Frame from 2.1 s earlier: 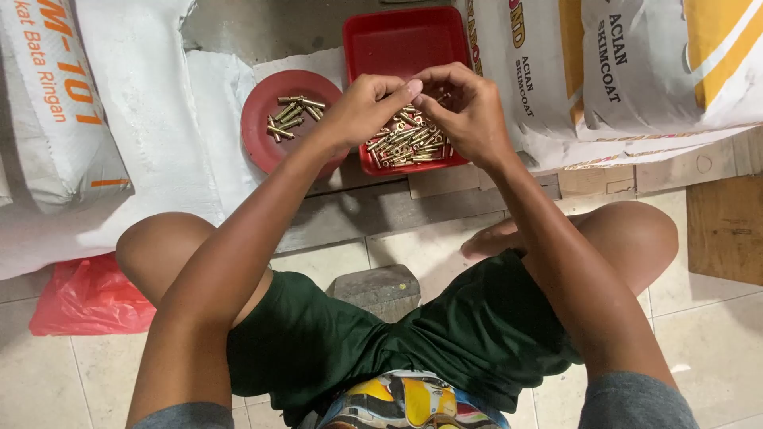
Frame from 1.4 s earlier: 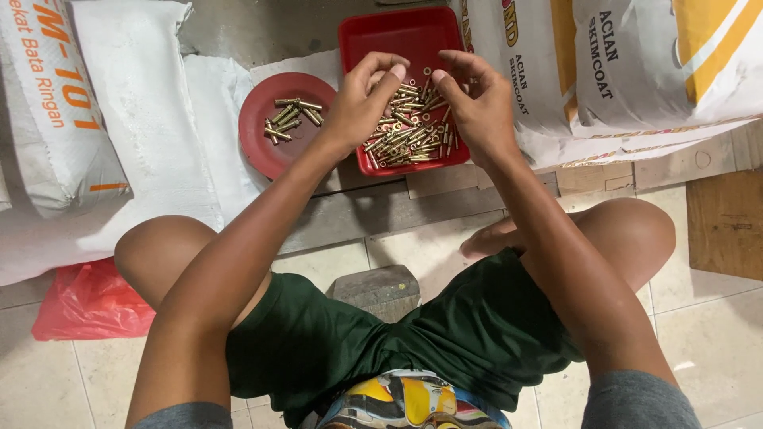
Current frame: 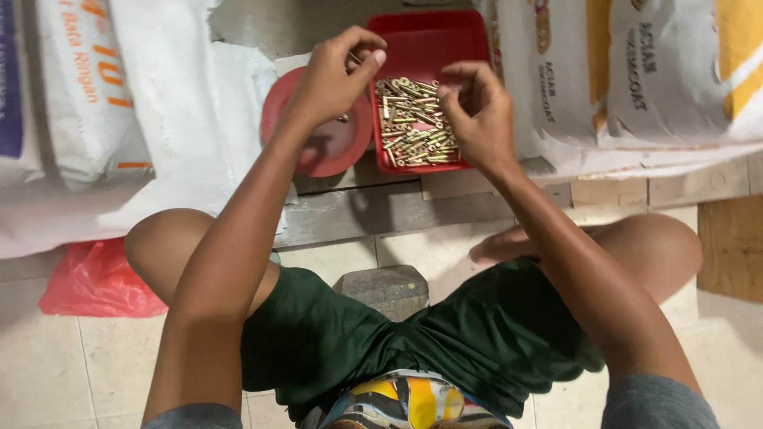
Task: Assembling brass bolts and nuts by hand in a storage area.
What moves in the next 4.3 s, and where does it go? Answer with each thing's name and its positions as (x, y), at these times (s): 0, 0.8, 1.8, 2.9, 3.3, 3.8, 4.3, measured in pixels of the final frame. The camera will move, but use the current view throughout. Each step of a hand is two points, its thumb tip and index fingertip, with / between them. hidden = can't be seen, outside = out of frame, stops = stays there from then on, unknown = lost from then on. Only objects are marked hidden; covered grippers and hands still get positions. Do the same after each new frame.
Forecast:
brass sleeve anchor bolt: hidden hidden (425, 93) (413, 112) (404, 108) (406, 120) (416, 117)
left hand: (380, 53)/(384, 49) (298, 131)/(304, 124) (427, 93)/(424, 108) (409, 118)/(418, 118) (409, 116)/(412, 105) (412, 127)/(411, 118) (406, 109)/(405, 126)
right hand: (442, 87)/(443, 74) (313, 130)/(310, 123) (442, 94)/(435, 89) (422, 121)/(416, 102) (428, 113)/(421, 107) (427, 123)/(424, 111) (423, 124)/(421, 107)

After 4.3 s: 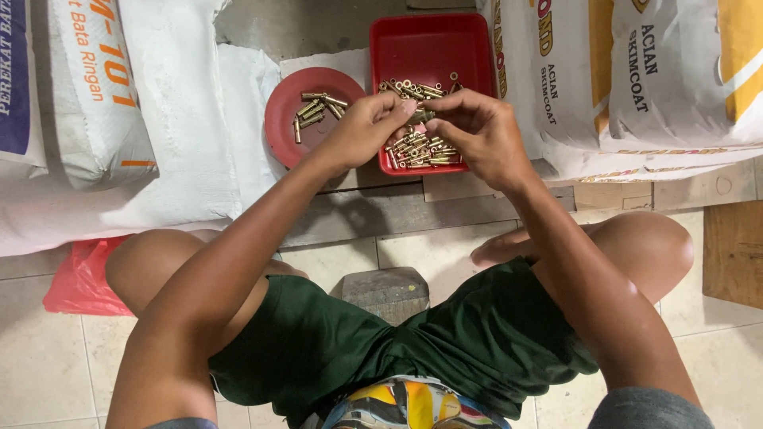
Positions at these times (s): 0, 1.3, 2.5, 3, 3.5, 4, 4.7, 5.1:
brass sleeve anchor bolt: (418, 116) (407, 114) (408, 103) (406, 107) (410, 104) stops
left hand: (408, 108)/(407, 124) (417, 119)/(415, 108) (419, 110)/(420, 103) (422, 111)/(425, 105) (421, 109)/(424, 101) stops
right hand: (425, 123)/(423, 105) (423, 121)/(419, 111) (431, 105)/(425, 116) (429, 114)/(433, 107) (429, 114)/(433, 109) (432, 108)/(434, 99) (438, 103)/(434, 104) (436, 101)/(436, 100)

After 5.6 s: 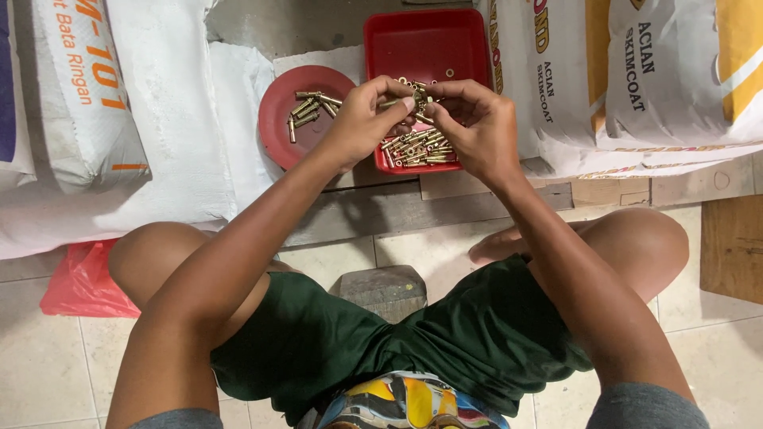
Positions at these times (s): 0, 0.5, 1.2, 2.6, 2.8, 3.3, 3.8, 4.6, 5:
brass sleeve anchor bolt: (399, 102) (405, 93) (402, 85) (404, 91) (402, 86) (419, 99) (437, 84) (432, 44) (432, 44)
left hand: (413, 103)/(415, 96) (403, 94)/(417, 95) (427, 87)/(425, 93) (429, 94)/(427, 96) (426, 87)/(426, 89) (410, 91)/(428, 84) (421, 82)/(428, 77) (333, 84)/(340, 84) (298, 125)/(305, 117)
right hand: (427, 106)/(426, 93) (432, 98)/(426, 86) (438, 93)/(437, 81) (437, 96)/(442, 90) (445, 85)/(445, 74) (429, 106)/(425, 98) (461, 85)/(454, 94) (375, 126)/(374, 114) (321, 124)/(311, 118)

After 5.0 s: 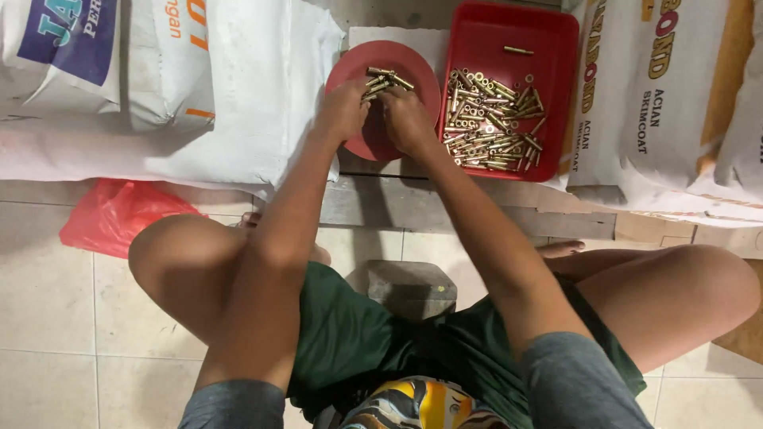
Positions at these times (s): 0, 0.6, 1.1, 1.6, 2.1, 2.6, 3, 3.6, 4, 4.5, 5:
brass sleeve anchor bolt: hidden hidden (511, 64) (570, 88) (554, 74) (538, 69) (537, 67) (551, 68) (552, 79) (542, 76) (548, 74)
left hand: (364, 99)/(372, 93) (382, 105)/(381, 99) (505, 66)/(509, 63) (571, 89)/(568, 86) (552, 76)/(557, 70) (537, 71)/(541, 65) (537, 68)/(543, 61) (550, 70)/(557, 61) (551, 66)/(538, 91) (553, 82)/(556, 74) (560, 80)/(561, 75)
right hand: (388, 103)/(378, 95) (395, 109)/(394, 106) (537, 57)/(532, 71) (594, 95)/(587, 88) (585, 82)/(575, 73) (561, 82)/(562, 69) (570, 73)/(558, 71) (582, 73)/(564, 82) (566, 88)/(567, 73) (566, 88)/(564, 76) (570, 86)/(579, 71)

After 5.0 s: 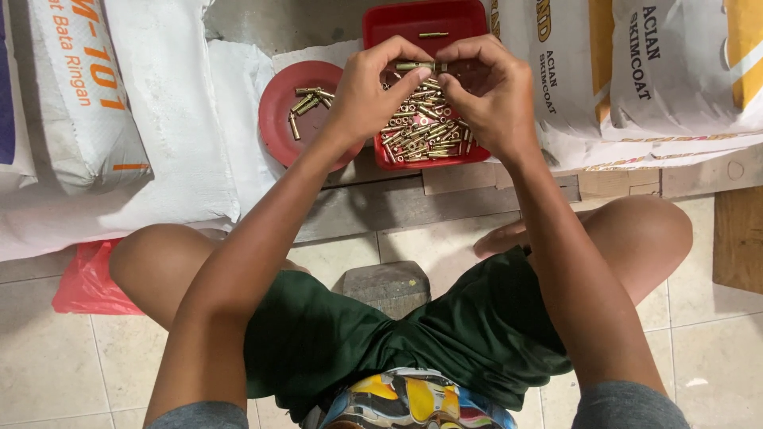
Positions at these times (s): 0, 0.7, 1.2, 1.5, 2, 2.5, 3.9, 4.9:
brass sleeve anchor bolt: (416, 67) (412, 77) (428, 73) (423, 76) (421, 74) hidden (437, 80) (439, 81)
left hand: (428, 70)/(431, 64) (425, 75)/(426, 85) (423, 68)/(423, 92) (422, 62)/(418, 97) (419, 59)/(408, 93) (417, 95)/(417, 106) (434, 84)/(436, 86) (430, 88)/(433, 88)
right hand: (439, 73)/(439, 58) (435, 68)/(436, 81) (442, 63)/(433, 70) (450, 81)/(437, 76) (443, 81)/(438, 67) (431, 97)/(435, 79) (448, 69)/(444, 75) (464, 66)/(458, 54)

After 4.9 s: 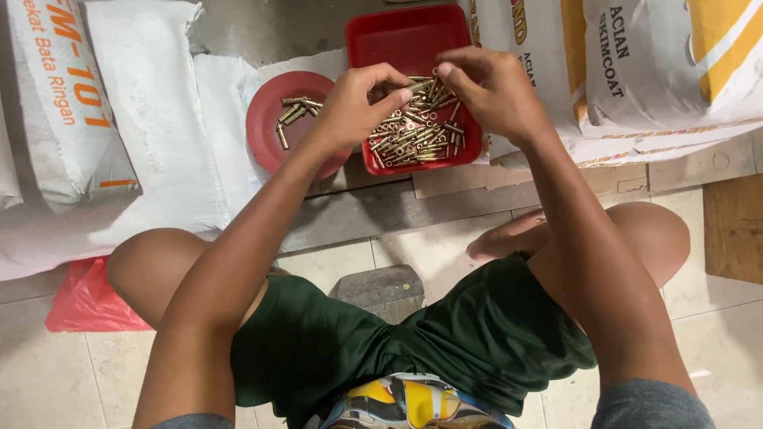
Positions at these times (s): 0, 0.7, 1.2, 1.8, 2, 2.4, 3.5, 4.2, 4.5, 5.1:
brass sleeve anchor bolt: hidden hidden hidden hidden hidden hidden (405, 90) (391, 107) (389, 110) (386, 120)
left hand: (409, 93)/(413, 93) (407, 100)/(413, 87) (385, 92)/(391, 85) (302, 103)/(307, 99) (280, 120)/(287, 111) (299, 135)/(301, 126) (412, 93)/(425, 72) (387, 113)/(393, 99) (387, 113)/(391, 105) (387, 121)/(391, 114)
right hand: (441, 70)/(436, 59) (456, 77)/(447, 88) (468, 70)/(466, 68) (379, 123)/(373, 112) (331, 141)/(326, 136) (291, 139)/(295, 131) (418, 79)/(424, 103) (412, 99)/(410, 111) (412, 105)/(411, 120) (413, 106)/(408, 115)

